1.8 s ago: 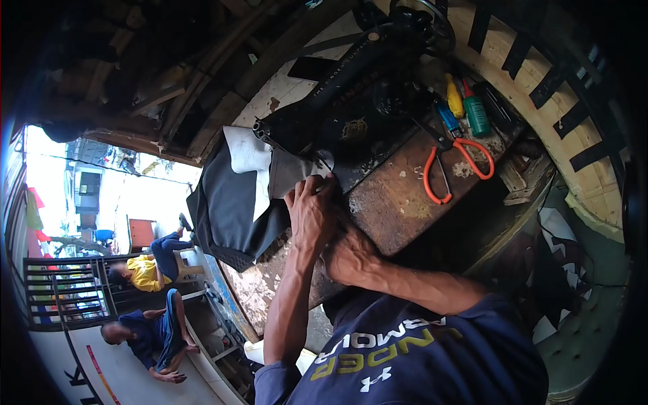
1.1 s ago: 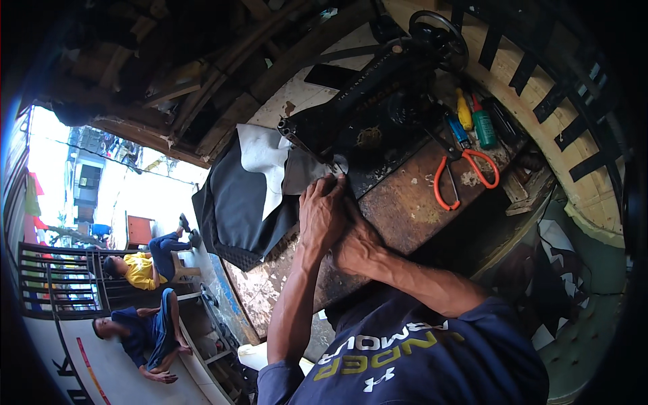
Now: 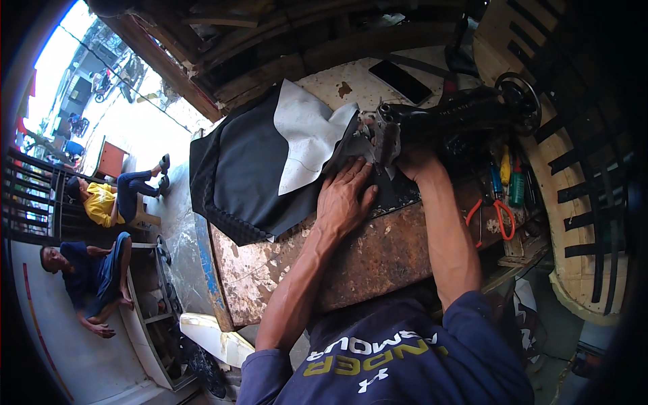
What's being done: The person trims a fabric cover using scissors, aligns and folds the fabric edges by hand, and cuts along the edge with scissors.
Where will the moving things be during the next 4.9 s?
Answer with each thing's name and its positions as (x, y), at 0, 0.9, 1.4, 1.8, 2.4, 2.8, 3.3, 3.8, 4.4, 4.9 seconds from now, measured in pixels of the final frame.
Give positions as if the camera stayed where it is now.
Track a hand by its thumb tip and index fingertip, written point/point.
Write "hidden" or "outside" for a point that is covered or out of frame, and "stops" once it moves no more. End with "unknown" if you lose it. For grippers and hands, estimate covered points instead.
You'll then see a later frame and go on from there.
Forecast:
black and grey fabric cover: (271, 160) (266, 161) (263, 158) (236, 171) (241, 225) (242, 264) (243, 259) (242, 257) (243, 259) (236, 260)
orange-handled scissors: (489, 208) (489, 208) (489, 208) (471, 218) (356, 261) (343, 298) (339, 296) (336, 299) (341, 303) (351, 303)
left hand: (372, 189)/(367, 164) (363, 180)/(361, 159) (338, 174)/(341, 155) (283, 205)/(288, 189) (314, 302)/(317, 283) (306, 258)/(296, 239) (298, 253)/(294, 246) (299, 252)/(295, 245) (293, 261)/(294, 248) (275, 265)/(270, 250)
right hand: (391, 131)/(381, 125) (541, 88)/(531, 85) (504, 196)/(513, 195) (473, 228)/(481, 206) (377, 253)/(347, 245) (354, 295)/(335, 292) (347, 292)/(331, 290) (346, 295)/(329, 293) (352, 292)/(331, 301) (347, 323)/(350, 278)

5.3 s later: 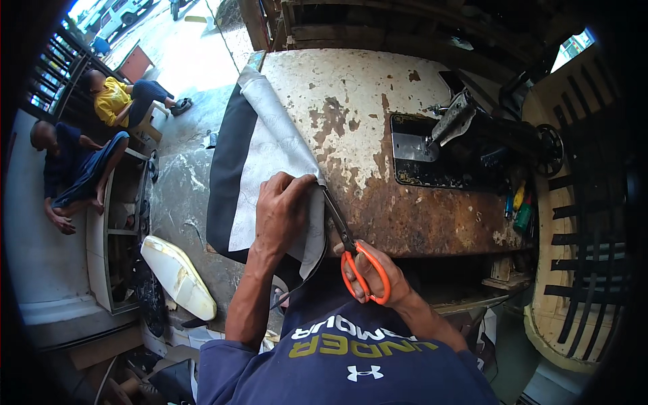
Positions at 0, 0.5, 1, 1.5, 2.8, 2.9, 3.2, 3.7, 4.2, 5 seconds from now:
black and grey fabric cover: (259, 172) (258, 170) (259, 171) (260, 173) (281, 193) (283, 193) (285, 191) (283, 188) (285, 187) (287, 192)
orange-handled scissors: (354, 253) (351, 250) (350, 243) (354, 261) (398, 257) (391, 268) (372, 276) (368, 268) (379, 274) (379, 280)
left hand: (305, 192)/(311, 180) (302, 192)/(308, 180) (311, 190)/(313, 178) (302, 197)/(307, 188) (352, 217)/(355, 204) (352, 216)/(356, 204) (351, 217)/(355, 206) (353, 216)/(356, 209) (363, 218)/(366, 199) (364, 220)/(366, 212)
right hand: (370, 250)/(337, 252) (367, 245)/(332, 247) (367, 238)/(332, 240) (373, 253)/(335, 260) (375, 256)/(389, 237) (372, 269)/(380, 253) (358, 278)/(361, 275) (356, 266)/(357, 264) (368, 274)/(367, 270) (391, 270)/(360, 276)

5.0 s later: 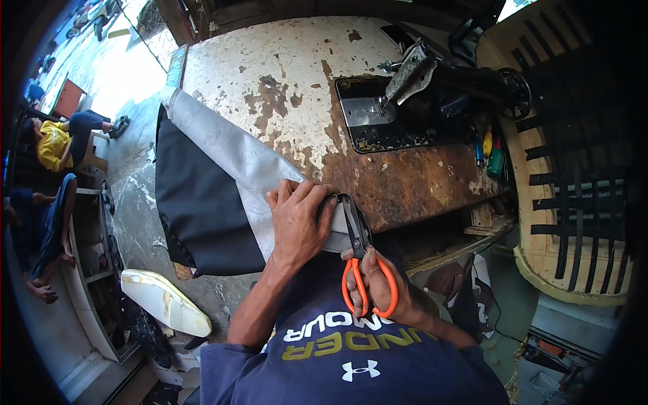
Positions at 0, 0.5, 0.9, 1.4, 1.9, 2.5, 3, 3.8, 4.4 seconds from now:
black and grey fabric cover: (241, 192) (240, 191) (242, 189) (248, 190) (244, 189) (255, 191) (261, 209) (278, 202) (201, 163)
orange-handled scissors: (362, 261) (359, 257) (389, 223) (439, 174) stops
left hand: (331, 202)/(331, 192) (332, 201)/(330, 192) (328, 200)/(328, 192) (325, 192)/(323, 178) (305, 210)/(282, 201) (288, 211)/(287, 202) (263, 164)/(274, 166) (211, 169)/(185, 160) (221, 47)/(217, 38)
right hand: (373, 249)/(341, 261) (365, 246)/(338, 256) (377, 219)/(374, 222) (340, 210)/(347, 173) (338, 182)/(328, 186) (349, 185)/(337, 186) (354, 168)/(332, 171) (437, 203)/(433, 193) (449, 251)/(451, 232)

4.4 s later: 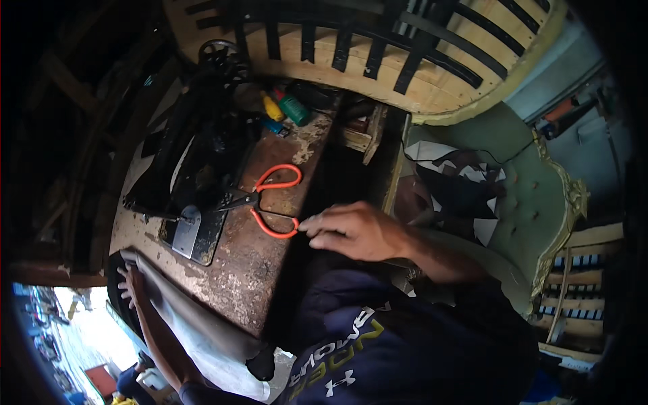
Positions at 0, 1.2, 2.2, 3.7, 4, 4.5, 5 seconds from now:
black and grey fabric cover: (197, 334) (229, 326) (201, 329) (213, 358) stops
white-backed curved fabric panel: (461, 192) (293, 246) (227, 302) (243, 338) (246, 339) (251, 302) (254, 301)
left hand: (120, 273)/(112, 269) (212, 332)/(201, 321) (214, 322)/(181, 310) (220, 331)/(212, 316) (259, 320)/(257, 302) (263, 263)/(256, 261) (262, 261)/(256, 258)
right hand: (327, 247)/(314, 229) (341, 225)/(324, 184) (214, 281)/(215, 270) (310, 311)/(306, 295) (272, 314)/(271, 302) (286, 277)/(284, 267) (289, 277)/(277, 267)

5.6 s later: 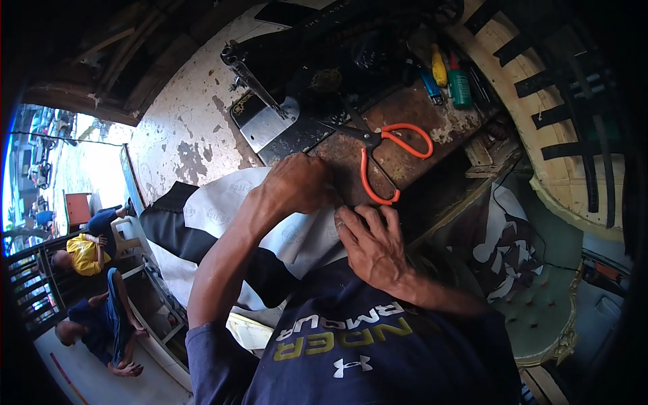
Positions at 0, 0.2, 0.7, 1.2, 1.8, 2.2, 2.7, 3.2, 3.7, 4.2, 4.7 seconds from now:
white-backed curved fabric panel: (294, 233) (287, 226) (285, 226) (284, 224) (279, 223) (276, 224) (272, 226) (268, 228) (266, 229) (262, 234) (260, 236)
left hand: (327, 198)/(321, 189) (312, 192)/(309, 187) (308, 177)/(307, 173) (296, 185)/(291, 182) (284, 184)/(277, 188) (280, 181)/(272, 189) (263, 196)/(256, 202) (265, 192)/(253, 204) (254, 203)/(244, 208) (240, 208)/(231, 210) (238, 207)/(230, 207)
right hand: (350, 236)/(344, 219) (349, 235)/(344, 220) (339, 223)/(336, 211) (335, 217)/(330, 199) (329, 218)/(328, 202) (322, 214)/(314, 195) (319, 203)/(308, 188) (303, 196)/(305, 190) (293, 199)/(289, 191) (288, 199)/(291, 193) (260, 196)/(262, 194)

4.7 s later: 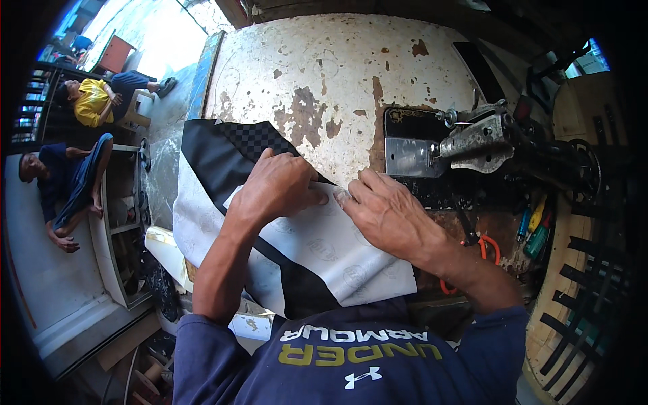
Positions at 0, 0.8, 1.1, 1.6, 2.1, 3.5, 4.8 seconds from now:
white-backed curved fabric panel: (322, 243) (316, 232) (312, 233) (306, 227) (303, 224) (298, 224) (283, 221)
left hand: (316, 198)/(303, 189) (303, 165)/(289, 155) (302, 163)/(288, 154) (266, 143)/(260, 130) (271, 136)/(261, 118) (263, 126)/(246, 142) (260, 125)/(247, 139)
right hand: (354, 211)/(354, 208) (336, 205)/(340, 200) (328, 192)/(325, 187) (326, 191)/(325, 184) (312, 176)/(307, 170) (297, 168)/(292, 154) (289, 198)/(275, 173)

